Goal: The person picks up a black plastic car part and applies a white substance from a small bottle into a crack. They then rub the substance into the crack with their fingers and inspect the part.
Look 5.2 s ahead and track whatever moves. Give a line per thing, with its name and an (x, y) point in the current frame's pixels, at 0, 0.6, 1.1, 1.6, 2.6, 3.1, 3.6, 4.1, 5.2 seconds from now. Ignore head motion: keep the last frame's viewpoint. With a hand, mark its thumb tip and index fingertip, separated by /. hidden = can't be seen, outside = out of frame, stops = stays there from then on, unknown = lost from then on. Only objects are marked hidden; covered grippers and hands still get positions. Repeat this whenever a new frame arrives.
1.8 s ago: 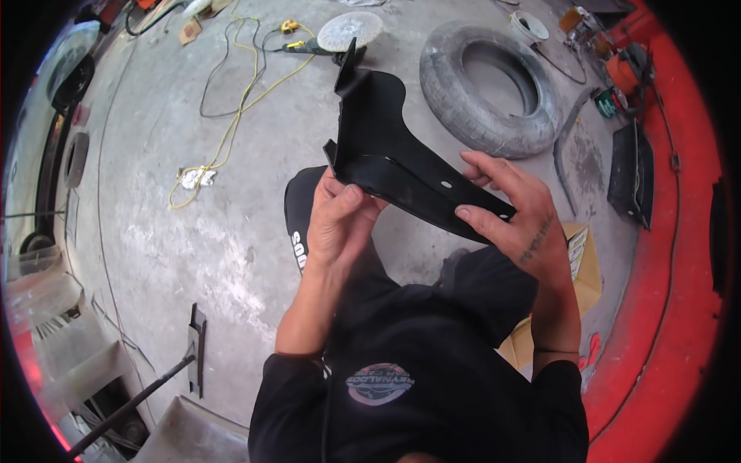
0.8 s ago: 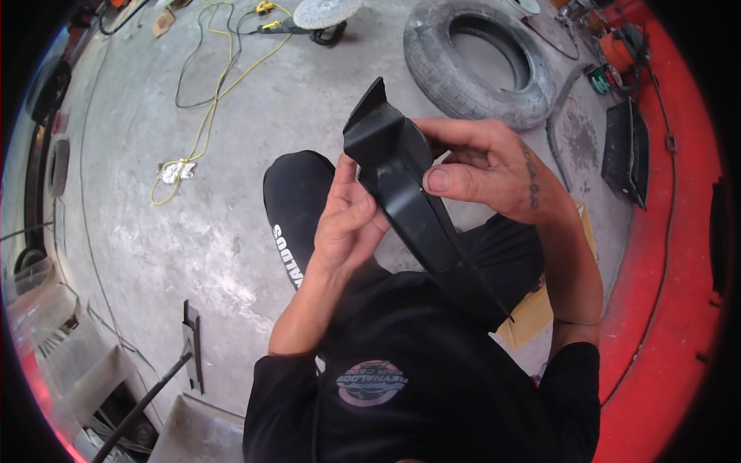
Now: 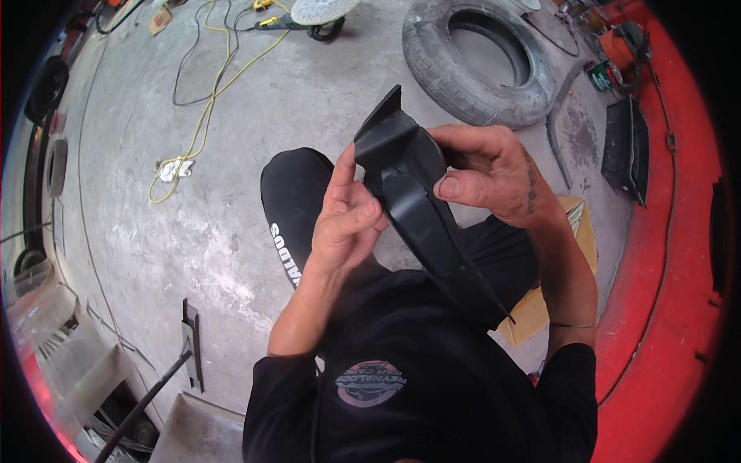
left hand: (377, 205)/(364, 132) (387, 191)/(371, 132) (384, 195)/(374, 138) (374, 195)/(360, 137) (383, 176)/(383, 146) (386, 175)/(389, 150) (387, 175)/(391, 143) (370, 176)/(369, 135) (381, 212)/(367, 151)
right hand: (435, 185)/(404, 149) (421, 152)/(425, 149) (417, 152)/(424, 150) (411, 180)/(416, 171) (414, 198)/(390, 154) (418, 194)/(397, 152) (416, 198)/(396, 154) (418, 191)/(399, 150) (405, 190)/(392, 162)

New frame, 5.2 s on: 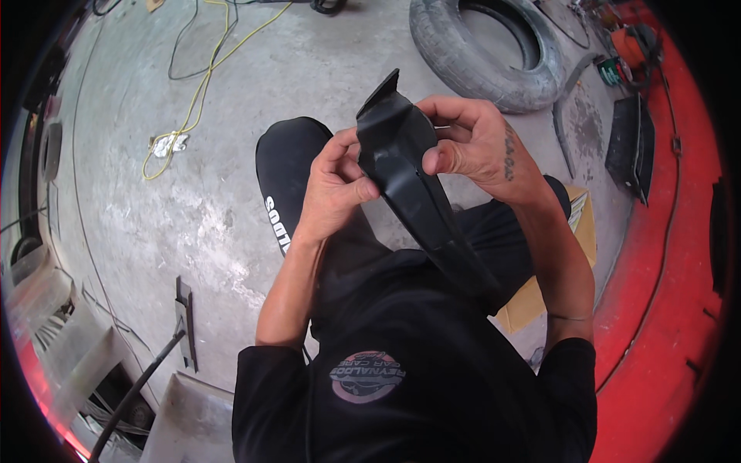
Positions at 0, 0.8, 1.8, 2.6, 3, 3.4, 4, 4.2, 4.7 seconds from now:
black plastic car part: (415, 191) (416, 193) (399, 175) (388, 134) (400, 132) (391, 130) (378, 131) stops
left hand: (385, 187)/(372, 121) (392, 217)/(385, 159) (400, 205)/(384, 143) (377, 189)/(387, 185) (375, 207)/(359, 150) (399, 219)/(362, 147) (397, 214)/(355, 160) (397, 214)/(355, 161) (388, 208)/(351, 158)
right hand: (416, 161)/(400, 132) (407, 173)/(401, 156) (431, 183)/(403, 151) (433, 215)/(423, 157) (444, 204)/(433, 161) (437, 208)/(437, 163) (422, 212)/(428, 161) stops

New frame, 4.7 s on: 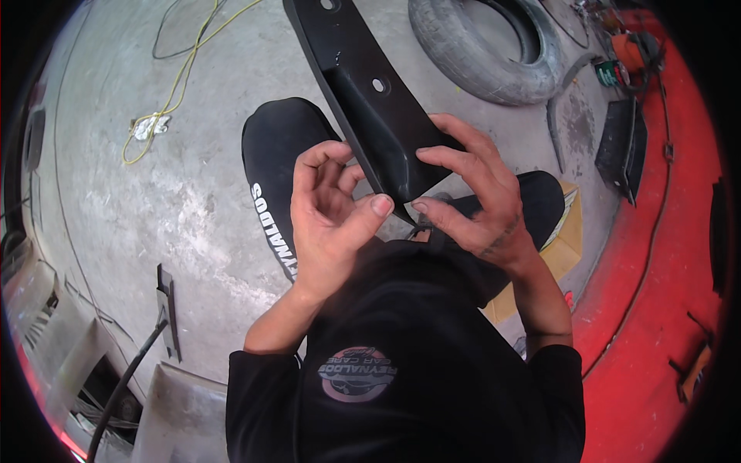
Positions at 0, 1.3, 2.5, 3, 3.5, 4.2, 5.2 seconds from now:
black plastic car part: (376, 116) (408, 117) (434, 181) (432, 188) (443, 190) (431, 202) (381, 168)
left hand: (388, 201)/(349, 145) (395, 191)/(362, 133) (374, 135)/(379, 104) (364, 125)/(382, 104) (378, 131)/(390, 109) (365, 148)/(379, 107) (331, 173)/(313, 100)
right hand: (424, 206)/(430, 156) (433, 197)/(430, 133) (418, 90)/(434, 101) (402, 57)/(438, 74) (427, 92)/(454, 86) (413, 106)/(437, 88) outside

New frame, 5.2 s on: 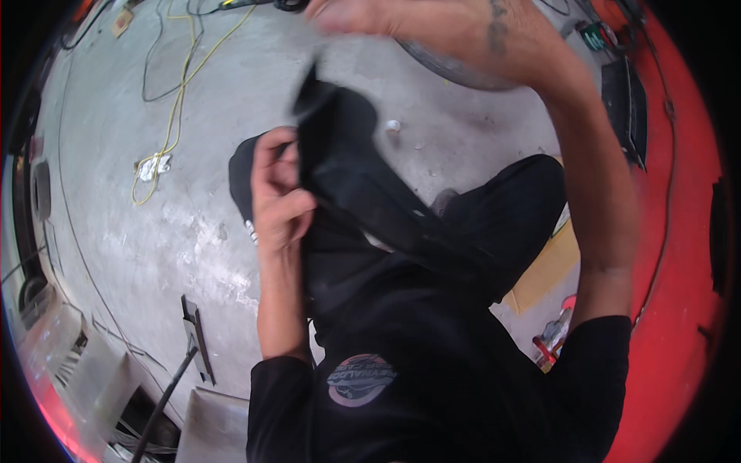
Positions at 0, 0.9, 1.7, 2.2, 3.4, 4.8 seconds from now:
black plastic car part: (365, 185) (319, 174) (321, 169) (322, 171) stops
left hand: (314, 200)/(290, 128) (282, 170)/(259, 125) (291, 156)/(249, 124) (291, 155)/(250, 123) (287, 166)/(241, 124) (285, 170)/(247, 126)
right hand: (344, 2)/(338, 12) (429, 127)/(428, 105) (431, 112)/(429, 104) (426, 115)/(420, 106) (419, 118)/(417, 116) (414, 117)/(413, 117)

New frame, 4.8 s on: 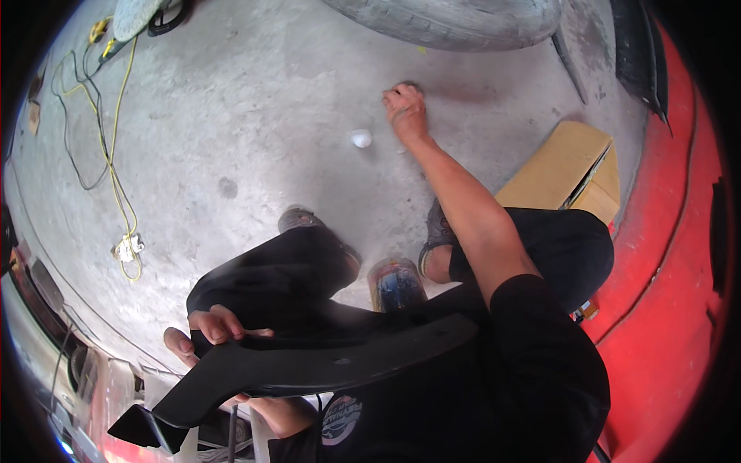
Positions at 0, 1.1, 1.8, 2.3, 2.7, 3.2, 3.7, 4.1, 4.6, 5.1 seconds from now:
black plastic car part: (287, 368) (293, 372) (308, 400) (304, 400) (302, 402) (301, 402) (304, 395) (206, 312) (219, 307) (214, 342)
small white glue bottle: (361, 139) hidden hidden hidden hidden hidden hidden hidden hidden (635, 284)
left hand: (253, 404)/(185, 343) (258, 412)/(189, 310) (259, 408)/(210, 340) (267, 404)/(211, 346) (263, 413)/(209, 335) (266, 406)/(208, 347) (263, 413)/(202, 321) (190, 382)/(146, 326) (188, 374)/(158, 336) (214, 388)/(162, 334)
right hand: (385, 100)/(385, 100) outside outside (279, 454)/outside (277, 448)/(265, 452) (273, 448)/(253, 447) outside/(235, 452) (402, 88)/(390, 70) (372, 132)/(365, 112) (582, 144)/(630, 88)

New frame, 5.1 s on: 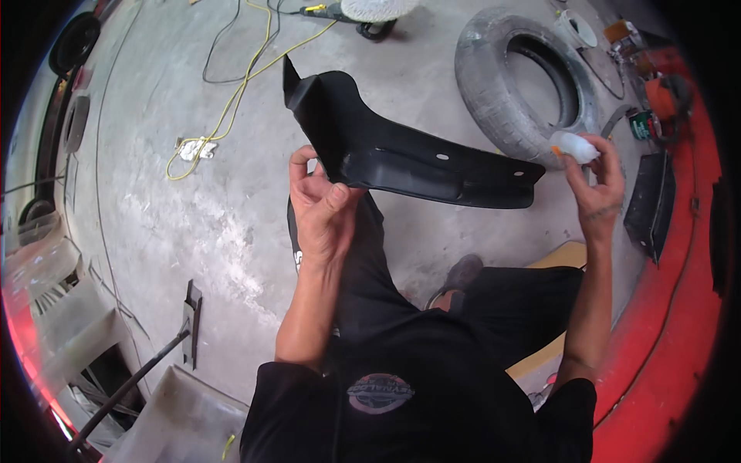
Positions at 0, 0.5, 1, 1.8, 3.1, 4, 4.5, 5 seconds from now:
black plastic car part: (391, 156) (391, 160) (367, 145) (354, 145) stops
small white glue bottle: (575, 147) (437, 177) (396, 177) (359, 172) stops
left hand: (347, 187)/(317, 145) (360, 201)/(325, 144) (349, 199)/(310, 145) (351, 208)/(297, 154) stops
right hand: (567, 158)/(583, 136) (465, 198)/(454, 170) (430, 190)/(429, 184) (404, 199)/(399, 181) stops

